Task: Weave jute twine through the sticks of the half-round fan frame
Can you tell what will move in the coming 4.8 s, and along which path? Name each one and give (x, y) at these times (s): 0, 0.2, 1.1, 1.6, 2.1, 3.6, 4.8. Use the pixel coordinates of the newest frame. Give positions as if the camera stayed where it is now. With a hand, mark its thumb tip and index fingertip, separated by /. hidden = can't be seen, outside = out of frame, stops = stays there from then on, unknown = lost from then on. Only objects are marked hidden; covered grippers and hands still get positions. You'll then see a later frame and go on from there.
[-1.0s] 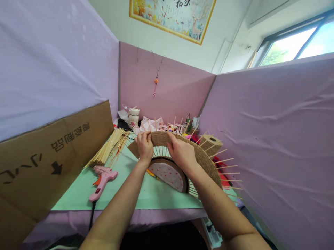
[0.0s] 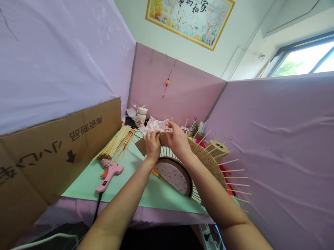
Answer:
half-round woven fan frame: (182, 162) (181, 163) (190, 169) (191, 171) (193, 170) stops
jute twine strand: hidden hidden hidden hidden hidden (139, 153) (130, 156)
left hand: (158, 134)/(160, 133) (159, 134)/(160, 133) (157, 116)/(160, 123) (160, 143)/(164, 143) unknown
right hand: (169, 133)/(167, 123) (167, 133)/(168, 121) (186, 142)/(191, 122) (190, 143)/(196, 124) (190, 141)/(196, 124) (192, 143)/(199, 125) (195, 142)/(204, 126)

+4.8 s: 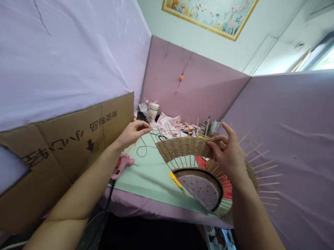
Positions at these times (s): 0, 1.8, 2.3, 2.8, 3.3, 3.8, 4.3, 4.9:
jute twine strand: (142, 149) (153, 153) (154, 165) (153, 168) (159, 167) (163, 169) stops
left hand: (152, 130)/(151, 130) (152, 140)/(152, 134) (153, 149)/(154, 149) (153, 149)/(155, 146) (168, 142)/(167, 142) (163, 141)/(161, 142) (165, 142)/(162, 143) (166, 144)/(165, 143)
right hand: (209, 141)/(221, 124) (209, 143)/(221, 127) (209, 143)/(221, 127) (210, 143)/(220, 127) (210, 144)/(219, 129) (197, 153)/(197, 138) (191, 151)/(192, 134) (185, 145)/(187, 143)

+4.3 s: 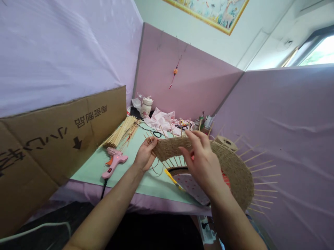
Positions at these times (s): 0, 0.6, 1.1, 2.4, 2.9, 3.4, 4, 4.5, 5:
jute twine strand: (157, 168) (157, 167) (148, 162) (152, 155) (153, 137) (152, 138) (164, 137) (174, 132) (180, 140)
left hand: (159, 139)/(156, 140) (160, 141)/(159, 139) (154, 143)/(155, 143) (156, 137)/(154, 136) (154, 138)/(144, 121) (154, 126)/(158, 131) (164, 136)/(167, 134) (167, 130)/(171, 125) (178, 134)/(180, 138)
right hand: (185, 147)/(186, 130) (180, 141)/(181, 139) (185, 141)/(186, 140) (184, 141)/(185, 138) (183, 141)/(184, 138) (183, 143)/(183, 141) (183, 144)/(183, 141) (181, 146)/(181, 143) (186, 147)/(185, 143)

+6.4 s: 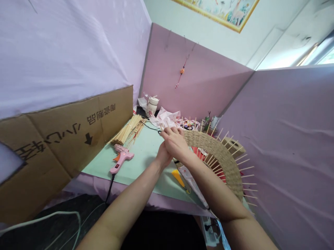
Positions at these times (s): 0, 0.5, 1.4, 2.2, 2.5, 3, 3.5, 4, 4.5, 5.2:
half-round woven fan frame: (201, 162) (203, 162) (203, 164) (205, 167) (205, 168) (204, 170) (204, 170) (204, 168) stops
left hand: (176, 140)/(174, 137) (180, 144)/(178, 139) (180, 143)/(177, 138) (179, 143)/(176, 136) (173, 135)/(171, 132) (170, 135)/(170, 135) (172, 137)/(167, 136) (174, 140)/(168, 137) (176, 145)/(174, 139) (175, 143)/(173, 139)
right hand: (167, 135)/(167, 122) (170, 135)/(163, 127) (173, 136)/(168, 133) (177, 132)/(175, 131) (178, 133)/(176, 131) (172, 129)/(170, 130) (177, 142)/(176, 140) (179, 153)/(181, 154) stops

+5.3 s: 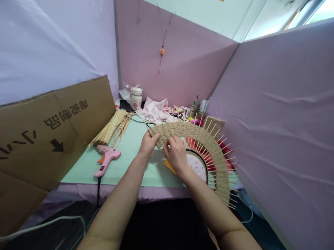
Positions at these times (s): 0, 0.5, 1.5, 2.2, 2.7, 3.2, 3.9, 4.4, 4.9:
half-round woven fan frame: (192, 153) (193, 153) (194, 156) (192, 158) (193, 158) (193, 166) (192, 169) stops
jute twine strand: hidden hidden hidden hidden (165, 121) (155, 128) (155, 129) (155, 130) (169, 125)
left hand: (162, 133)/(160, 129) (154, 130)/(151, 130) (156, 131)/(152, 131) (160, 137)/(154, 135) (157, 138)/(154, 134) (158, 130)/(152, 134) (157, 128)/(153, 135) (162, 142)/(160, 135) (164, 138)/(158, 134)
right hand: (167, 143)/(167, 146) (169, 143)/(168, 145) (152, 123)/(153, 120) (154, 123)/(153, 121) (172, 115)/(172, 117) (153, 122)/(157, 121) (159, 127)/(160, 126) (158, 125)/(160, 126) (177, 125)/(176, 124)

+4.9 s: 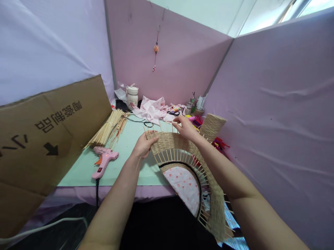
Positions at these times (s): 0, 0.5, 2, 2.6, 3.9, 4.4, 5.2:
half-round woven fan frame: (189, 167) (189, 167) (193, 159) (188, 159) (186, 159) (185, 160) (188, 163)
jute twine strand: (166, 124) (169, 121) (170, 110) (178, 113) (191, 105) (194, 110) (194, 124)
left hand: (161, 137)/(155, 133) (160, 136)/(159, 130) (150, 117)/(158, 109) (145, 114)/(154, 104) (140, 118)/(147, 110) (138, 119)/(145, 112) (137, 121)/(136, 117)
right hand: (174, 123)/(173, 122) (181, 108)/(177, 114) (176, 113)/(177, 118) (194, 113)/(194, 117) (202, 98)/(197, 101) (203, 100)/(201, 107) (206, 118)/(200, 127)

